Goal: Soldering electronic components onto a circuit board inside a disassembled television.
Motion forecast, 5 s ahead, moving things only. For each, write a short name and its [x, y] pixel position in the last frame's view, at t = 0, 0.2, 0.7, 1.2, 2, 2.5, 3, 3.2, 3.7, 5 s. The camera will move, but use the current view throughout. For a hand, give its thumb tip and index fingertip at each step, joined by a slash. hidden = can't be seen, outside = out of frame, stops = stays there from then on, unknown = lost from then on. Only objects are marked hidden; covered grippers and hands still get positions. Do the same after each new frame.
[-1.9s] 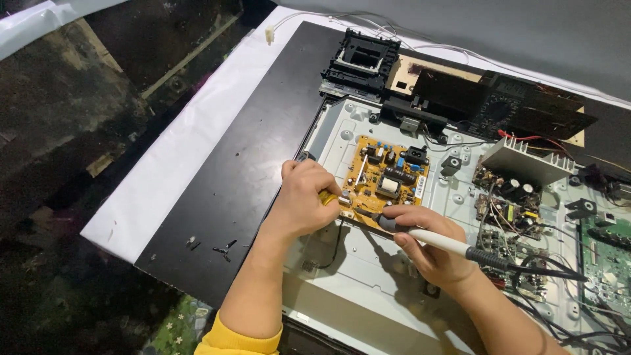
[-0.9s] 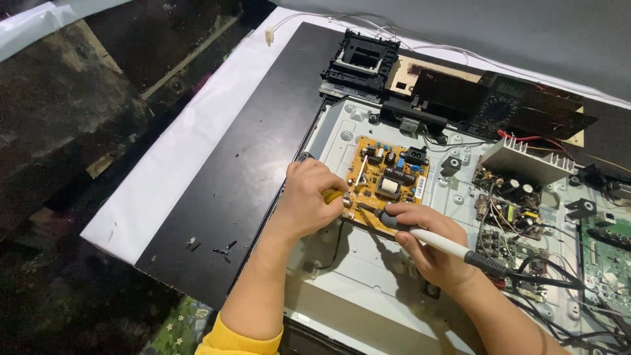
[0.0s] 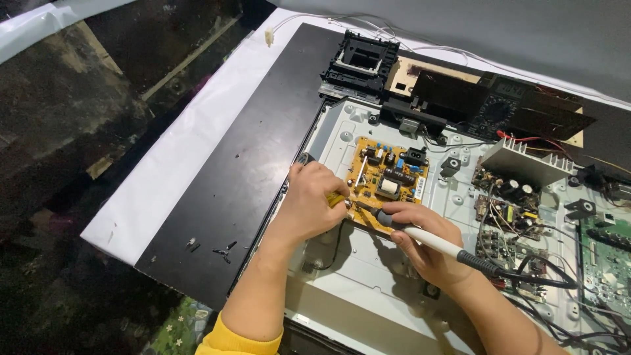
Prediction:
white and grey soldering iron: [427, 238] [427, 238] [429, 239] [426, 238] [426, 237] [422, 237] [423, 236] [421, 237] [420, 238] [433, 211]
left hand: [343, 203]/[347, 198] [343, 203]/[347, 198] [341, 199]/[345, 200] [335, 196]/[341, 197] [339, 203]/[344, 198] [335, 198]/[344, 198] [336, 199]/[344, 199] [336, 200]/[345, 199] [337, 199]/[345, 200] [330, 195]/[335, 186]
right hand: [392, 228]/[394, 216] [391, 229]/[393, 216] [396, 235]/[394, 221] [393, 235]/[391, 220] [392, 229]/[391, 215] [394, 234]/[390, 218] [392, 233]/[388, 217] [390, 234]/[386, 218] [388, 236]/[385, 218] [403, 207]/[397, 194]

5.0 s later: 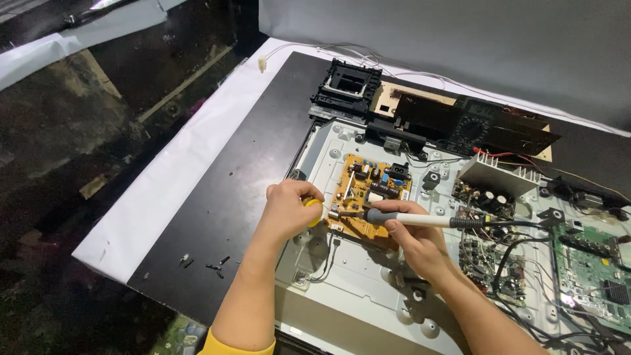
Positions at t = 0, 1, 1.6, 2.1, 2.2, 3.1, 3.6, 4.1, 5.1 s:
white and grey soldering iron: [414, 219] [439, 219] [432, 224] [435, 221] [435, 219] [468, 223] [443, 237] [430, 240] [436, 241]
yellow solder wire spool: [314, 212] [355, 226] [359, 230] [349, 215] [351, 215] [315, 200] [322, 215] [328, 216] [327, 216]
left hand: [319, 207]/[324, 199] [358, 221]/[361, 209] [362, 223]/[367, 216] [352, 211]/[356, 201] [353, 211]/[356, 201] [316, 194]/[326, 188] [330, 214]/[336, 212] [336, 213]/[339, 211] [336, 215]/[340, 213]
right hand: [387, 216]/[381, 205] [393, 231]/[402, 206] [392, 224]/[393, 233] [396, 220]/[397, 231] [397, 220]/[397, 229] [471, 215]/[431, 219] [406, 223]/[406, 225] [393, 225]/[392, 226] [399, 225]/[395, 227]

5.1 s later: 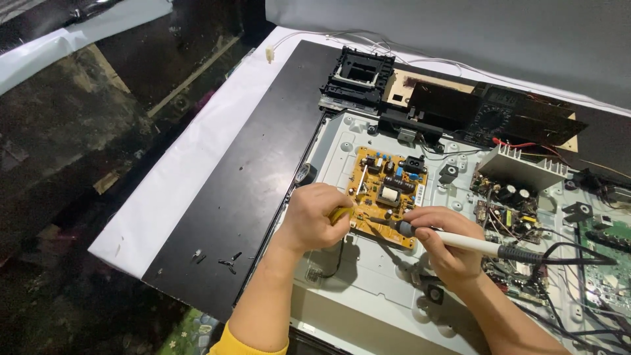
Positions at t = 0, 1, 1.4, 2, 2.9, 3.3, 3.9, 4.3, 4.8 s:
white and grey soldering iron: [456, 240] [451, 240] [450, 240] [451, 241] [442, 247] [432, 255] stops
left hand: [349, 212]/[353, 209] [356, 212]/[354, 213] [354, 210]/[354, 210] [356, 210]/[355, 211] [341, 207]/[342, 208] [334, 209]/[341, 210] stops
right hand: [416, 222]/[411, 224] [413, 224]/[408, 225] [411, 223]/[407, 225] [410, 225]/[407, 225] [402, 235]/[400, 232] [397, 249]/[392, 241] stops

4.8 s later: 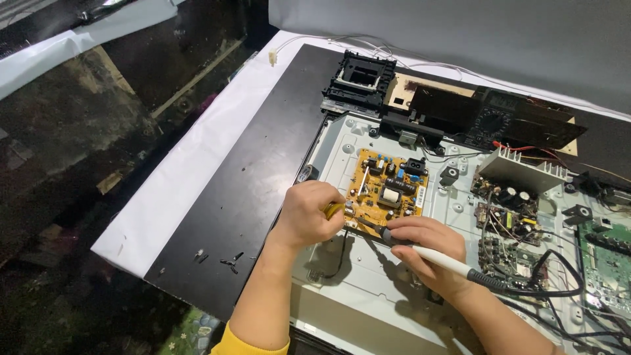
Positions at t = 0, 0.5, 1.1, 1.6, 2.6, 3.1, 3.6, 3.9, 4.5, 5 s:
white and grey soldering iron: [431, 255] [430, 256] [430, 250] [431, 250] [446, 253] [437, 252] [434, 253] [451, 251] [450, 249] [447, 248]
left hand: [335, 208]/[341, 210] [335, 208]/[340, 210] [342, 204]/[347, 204] [338, 204]/[346, 204] [332, 206]/[339, 208] [338, 208]/[347, 209] [339, 208]/[347, 208] [339, 210]/[348, 212] [347, 211]/[355, 213] [348, 212]/[357, 212]
right hand: [395, 249]/[391, 238] [394, 247]/[389, 239] [395, 241]/[394, 233] [394, 241]/[393, 231] [410, 242]/[403, 234] [400, 243]/[397, 236] [398, 245]/[396, 237] [414, 239]/[406, 236] stops

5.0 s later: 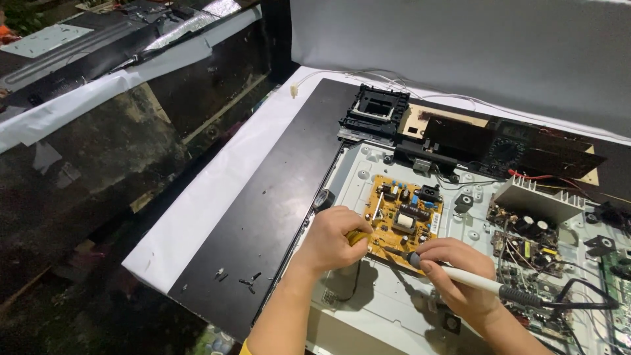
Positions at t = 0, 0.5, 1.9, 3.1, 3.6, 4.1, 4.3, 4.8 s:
white and grey soldering iron: [460, 275] [458, 275] [457, 276] [469, 278] [465, 280] [465, 279] [465, 280] [488, 271]
right hand: [425, 261]/[418, 263] [424, 262]/[417, 263] [422, 263]/[416, 263] [435, 260]/[423, 263] [428, 265]/[419, 265] [428, 266]/[419, 265] [428, 268]/[419, 264] [451, 253]/[442, 263]

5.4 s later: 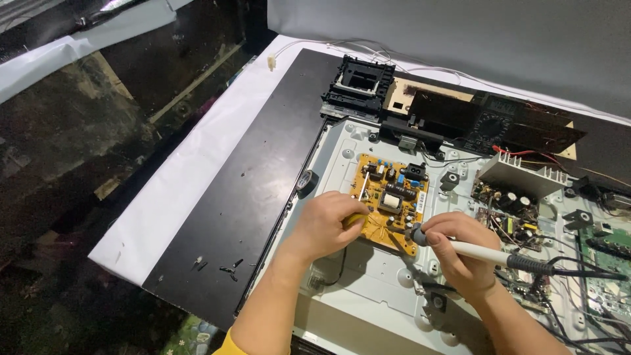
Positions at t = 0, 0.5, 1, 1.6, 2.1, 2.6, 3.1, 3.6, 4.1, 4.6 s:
right hand: [432, 233]/[423, 239] [434, 234]/[425, 241] [428, 237]/[419, 243] [428, 238]/[418, 243] [432, 237]/[423, 244] [434, 239]/[423, 246] [433, 240]/[423, 247] [435, 239]/[425, 246] [432, 242]/[423, 249] [431, 246]/[421, 251]

